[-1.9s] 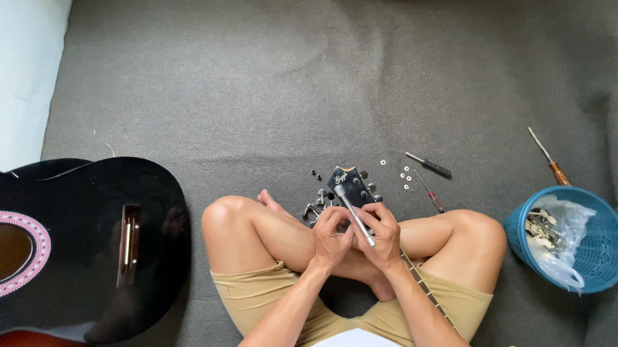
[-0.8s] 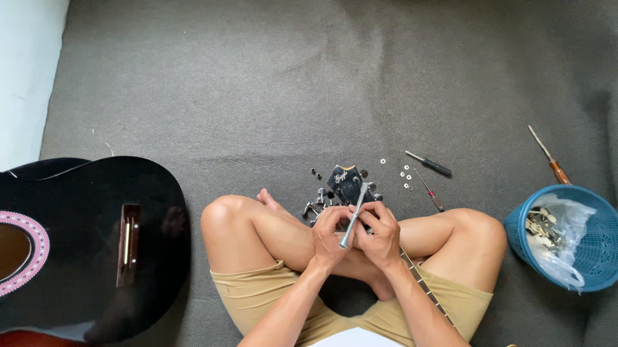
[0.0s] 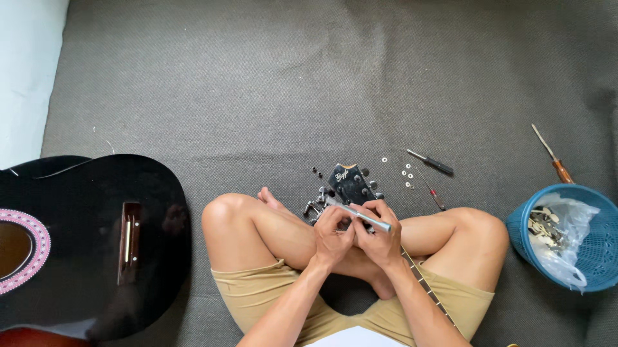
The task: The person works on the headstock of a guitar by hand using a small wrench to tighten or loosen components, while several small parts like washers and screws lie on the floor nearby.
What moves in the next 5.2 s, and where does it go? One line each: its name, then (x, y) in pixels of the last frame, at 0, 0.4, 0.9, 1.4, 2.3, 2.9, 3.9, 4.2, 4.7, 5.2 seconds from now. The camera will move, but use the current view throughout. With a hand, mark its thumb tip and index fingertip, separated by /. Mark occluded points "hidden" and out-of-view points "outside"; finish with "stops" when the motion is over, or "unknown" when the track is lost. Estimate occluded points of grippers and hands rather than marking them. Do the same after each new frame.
silver T-handle socket wrench: (358, 214) (360, 212) (358, 213) (358, 213) (356, 214) (359, 214) (389, 212) (389, 212) (388, 212) (381, 211)
left hand: (355, 216)/(354, 217) (355, 215)/(354, 216) (353, 211)/(357, 216) (355, 212)/(356, 216) (352, 214)/(355, 216) (353, 212)/(355, 216) (343, 208)/(338, 221) (359, 220)/(358, 209) (359, 216)/(357, 210) (360, 214)/(356, 212)
right hand: (356, 214)/(352, 207) (356, 214)/(352, 205) (354, 210)/(352, 208) (354, 211)/(351, 206) (354, 213)/(350, 209) (353, 209)/(352, 211) (372, 206)/(370, 202) (375, 204)/(372, 204) (372, 205)/(371, 203) (366, 205)/(366, 204)

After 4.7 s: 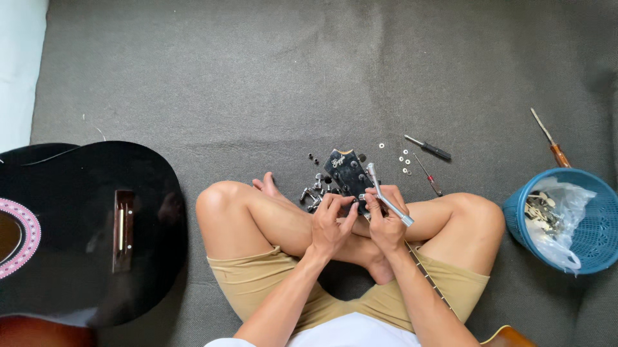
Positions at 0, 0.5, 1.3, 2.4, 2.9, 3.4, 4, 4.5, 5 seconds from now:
silver T-handle socket wrench: (384, 200) (377, 198) (378, 199) (365, 200) (352, 199) (353, 200) (346, 202) (350, 202) (354, 198)
right hand: (369, 193)/(368, 191) (363, 193)/(363, 192) (363, 193)/(362, 193) (358, 198)/(354, 197) (350, 200)/(349, 198) stops

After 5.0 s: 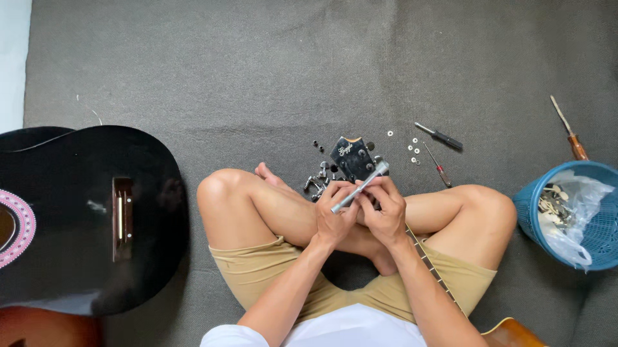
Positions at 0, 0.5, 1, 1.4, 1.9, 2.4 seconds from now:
silver T-handle socket wrench: (359, 189) (358, 192) (369, 191) (387, 186) stops
left hand: (357, 194)/(359, 190) (357, 194)/(357, 195) (362, 200)/(359, 190) (363, 195)/(361, 188) (364, 194)/(359, 188) (341, 185)/(336, 174)
right hand: (358, 190)/(356, 187) (358, 191)/(356, 190) (365, 190)/(359, 193) (380, 186)/(376, 184) stops

